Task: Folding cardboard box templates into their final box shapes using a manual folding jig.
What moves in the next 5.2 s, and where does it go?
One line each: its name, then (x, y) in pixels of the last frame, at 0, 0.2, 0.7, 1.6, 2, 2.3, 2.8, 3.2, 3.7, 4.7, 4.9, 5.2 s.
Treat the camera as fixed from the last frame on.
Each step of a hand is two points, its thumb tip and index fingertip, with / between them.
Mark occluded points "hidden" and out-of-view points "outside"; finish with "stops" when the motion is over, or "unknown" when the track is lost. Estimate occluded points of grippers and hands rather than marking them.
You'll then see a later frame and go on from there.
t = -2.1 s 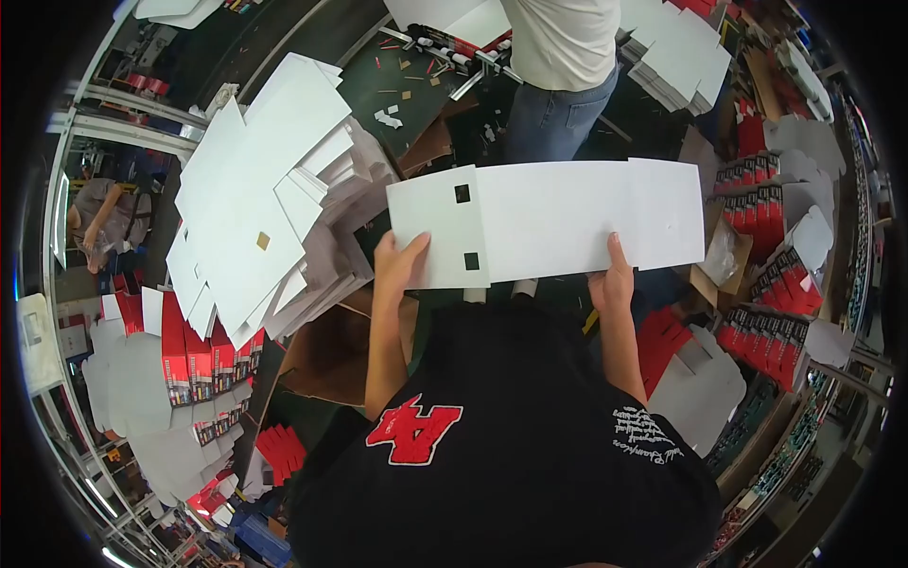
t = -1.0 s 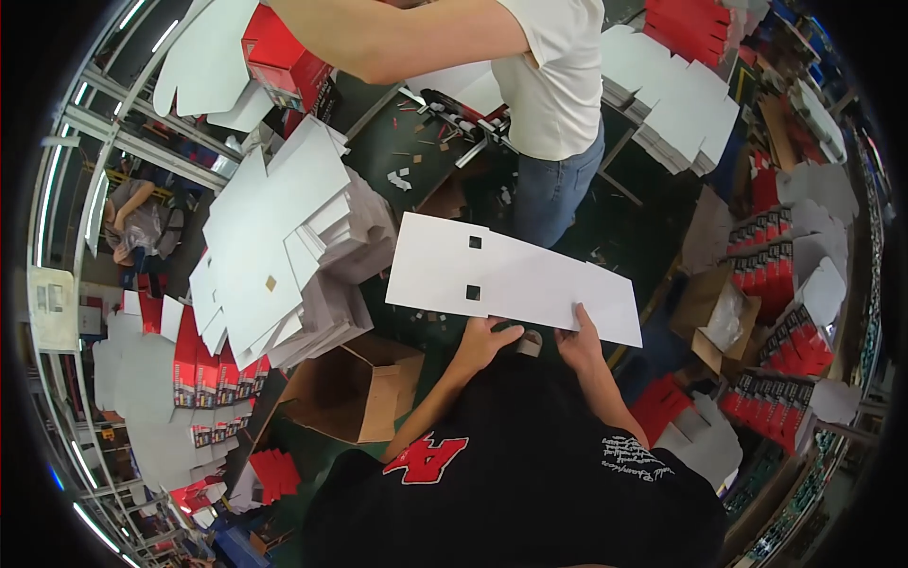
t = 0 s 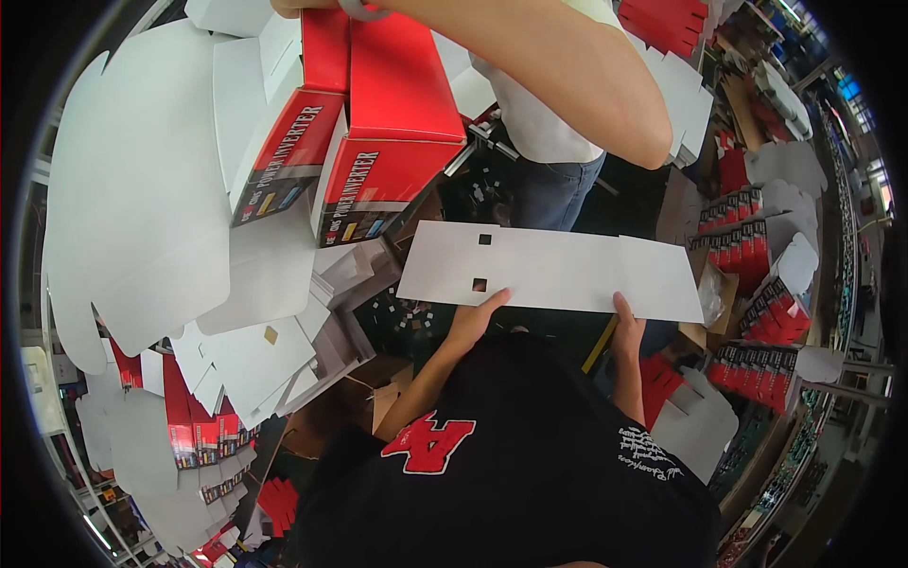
white cardboard insert with two square holes: (550, 270) (560, 265) (571, 276) (516, 348) (602, 289) (595, 235) (532, 180) (500, 71) (489, 63) (482, 56) (486, 45) (492, 47)
left hand: (508, 290)/(506, 280) (508, 284)/(510, 273) (484, 276)/(487, 268) (472, 326)/(495, 321) (488, 306)/(510, 301) (478, 256)/(495, 251) (467, 239)/(478, 245) (400, 170)/(414, 184) (431, 114)/(384, 141) (437, 133)/(387, 131) (427, 118)/(383, 112) (463, 104)/(433, 85)
right hand: (620, 295)/(628, 282) (624, 297)/(634, 284) (589, 330)/(601, 302) (532, 377)/(527, 368) (519, 347)/(564, 284) (509, 313)/(525, 246) (506, 205)/(503, 187) (541, 77)/(539, 75) (534, 72)/(532, 74) (516, 99)/(538, 99) (508, 98)/(535, 97) (516, 92)/(537, 100)

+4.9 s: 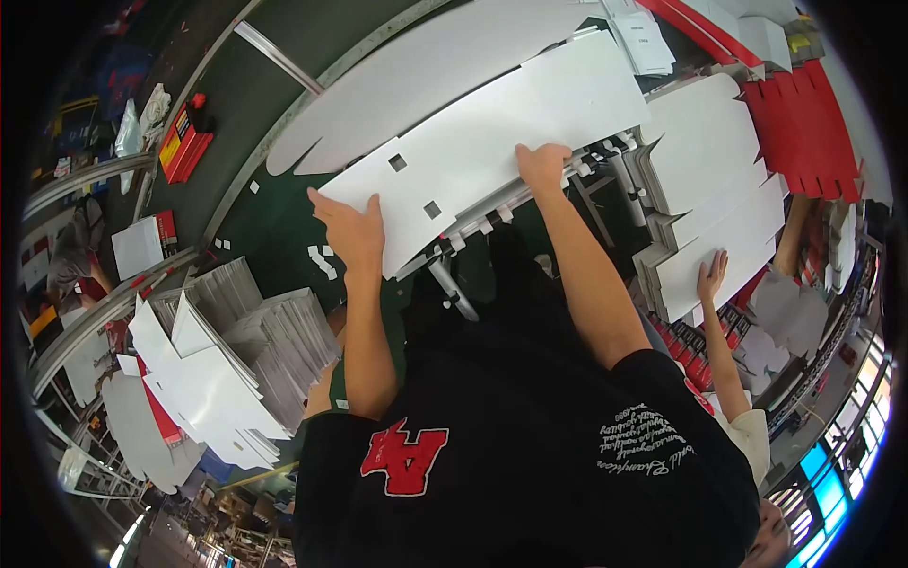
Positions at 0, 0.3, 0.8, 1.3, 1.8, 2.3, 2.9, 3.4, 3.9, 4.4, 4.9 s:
white cardboard insert with two square holes: (482, 145) (519, 147) (496, 143) (590, 145) (528, 192) (633, 330) stops
left hand: (377, 196)/(313, 189) (438, 171)/(396, 134) (505, 189)/(469, 129) (500, 177)/(480, 132) (507, 183)/(500, 152) (358, 220)/(343, 224) (369, 240)/(337, 248) (393, 250)/(353, 248) unknown
right hand: (520, 142)/(562, 146) (531, 151)/(559, 164) (615, 95)/(624, 86) (560, 122)/(557, 112) (561, 151)/(590, 117) (351, 329)/(346, 320) (423, 297)/(429, 288) (443, 292)/(470, 265) (458, 281)/(484, 252) (442, 303)/(456, 281) (449, 287)/(479, 262)

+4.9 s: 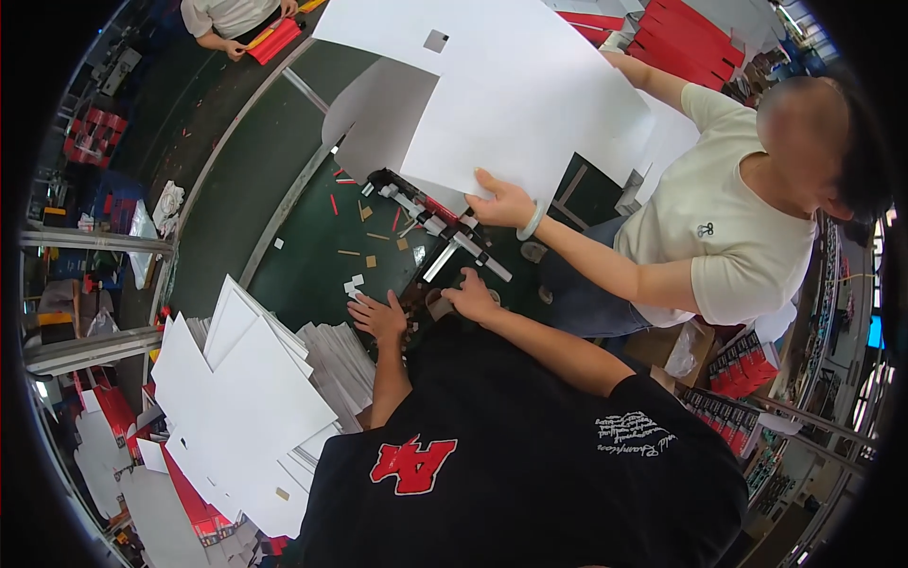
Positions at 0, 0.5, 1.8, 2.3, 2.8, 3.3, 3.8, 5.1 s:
right hand: (447, 291)/(468, 270) (440, 290)/(459, 262) (428, 302)/(433, 287) (430, 303)/(435, 288) (435, 273)/(434, 252) (440, 266)/(440, 238) (441, 266)/(439, 240) (452, 262)/(452, 225)

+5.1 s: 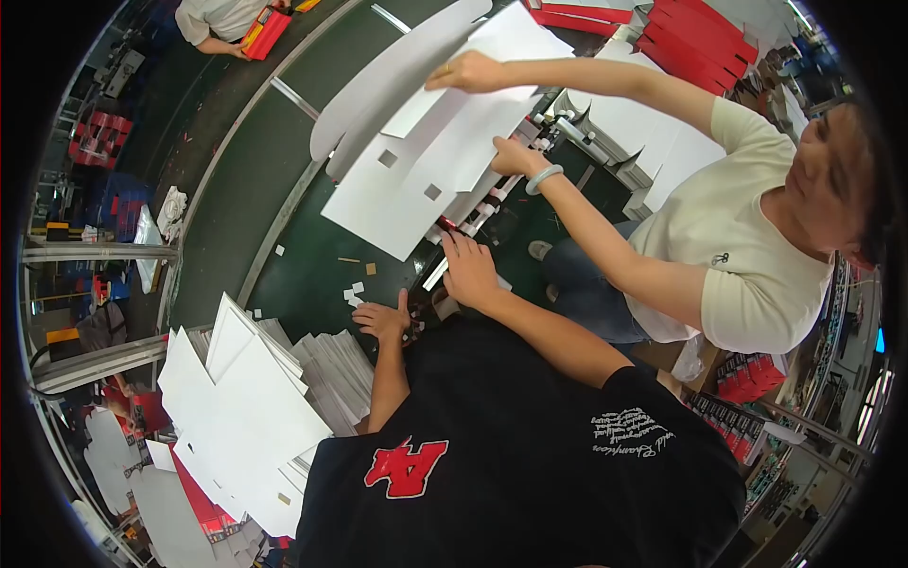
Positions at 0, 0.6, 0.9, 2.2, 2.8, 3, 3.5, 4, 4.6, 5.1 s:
right hand: (452, 271)/(451, 233) (456, 268)/(451, 239) (458, 270)/(452, 240) (459, 262)/(452, 239) (460, 269)/(454, 255) stops

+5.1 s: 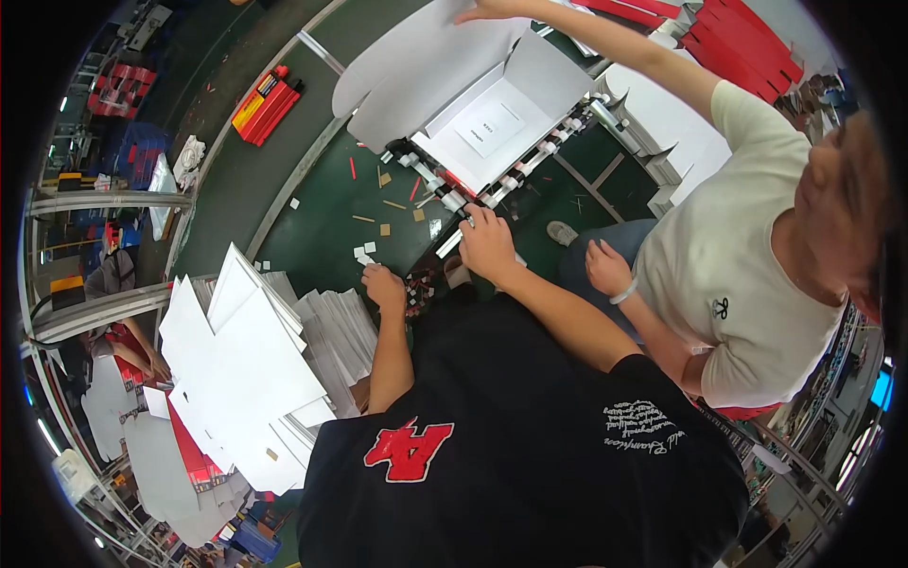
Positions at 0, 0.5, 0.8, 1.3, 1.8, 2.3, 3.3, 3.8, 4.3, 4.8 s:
large white cardboard box template: (674, 128) (674, 128) (674, 128) (674, 128) (674, 128) (674, 128) (674, 128) (674, 128) (689, 134) (712, 147)
left hand: (386, 271)/(377, 267) (388, 265)/(379, 267) (387, 260)/(384, 266) (381, 260)/(371, 262) (384, 259)/(375, 262) (390, 259)/(384, 257) (448, 194)/(439, 208) (489, 214)/(485, 231) (466, 226)/(443, 235) (463, 218)/(439, 225)
right hand: (470, 239)/(469, 228) (538, 233)/(553, 225) (539, 243)/(528, 251) (525, 246)/(517, 254) (520, 230)/(514, 239) (533, 229)/(518, 246) (528, 240)/(520, 254) (629, 178)/(630, 181) (733, 209)/(748, 229) (772, 204)/(768, 212)

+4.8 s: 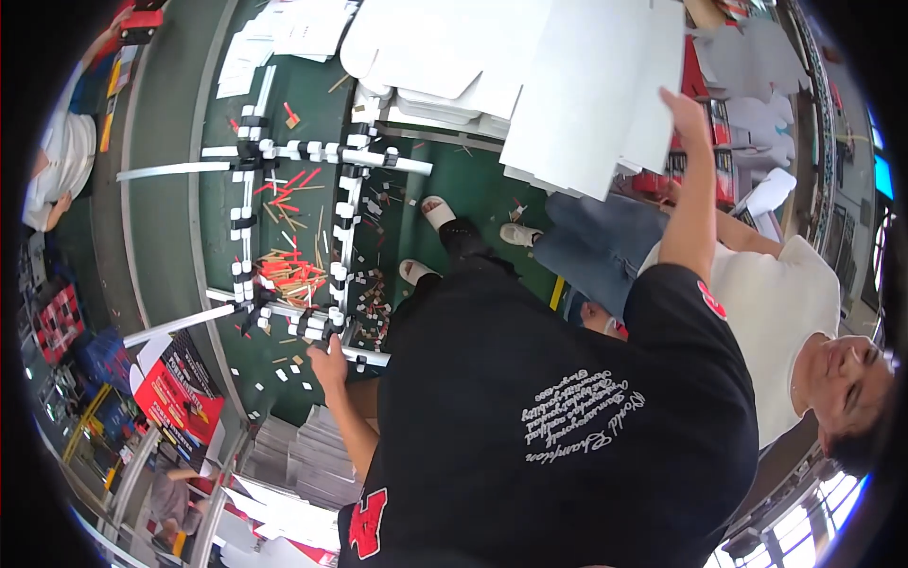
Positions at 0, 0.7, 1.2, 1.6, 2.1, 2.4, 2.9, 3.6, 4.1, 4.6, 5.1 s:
large white cardboard box template: (532, 64) (312, 213) (262, 216) (263, 209) (281, 221) (258, 224) (232, 228) (285, 230) (274, 232) (283, 231) (306, 230)
left hand: (330, 336)/(322, 343) (255, 366)/(237, 338) (237, 363)/(230, 355) (232, 346)/(230, 347) (269, 348)/(267, 352) (271, 366)/(268, 370) (281, 393)/(283, 396) (291, 360)/(294, 370) (304, 270)/(265, 277) (320, 256)/(279, 260) (333, 249)/(294, 252)
right hand: (660, 86)/(660, 92) (696, 141)/(633, 70) (326, 68)/(337, 49) (342, 90)/(353, 81) (372, 106)/(389, 95) (395, 107)/(411, 97) (389, 90)/(407, 97) (379, 121)/(400, 112) (302, 230)/(259, 208) (312, 225)/(279, 202) (327, 223)/(294, 199)

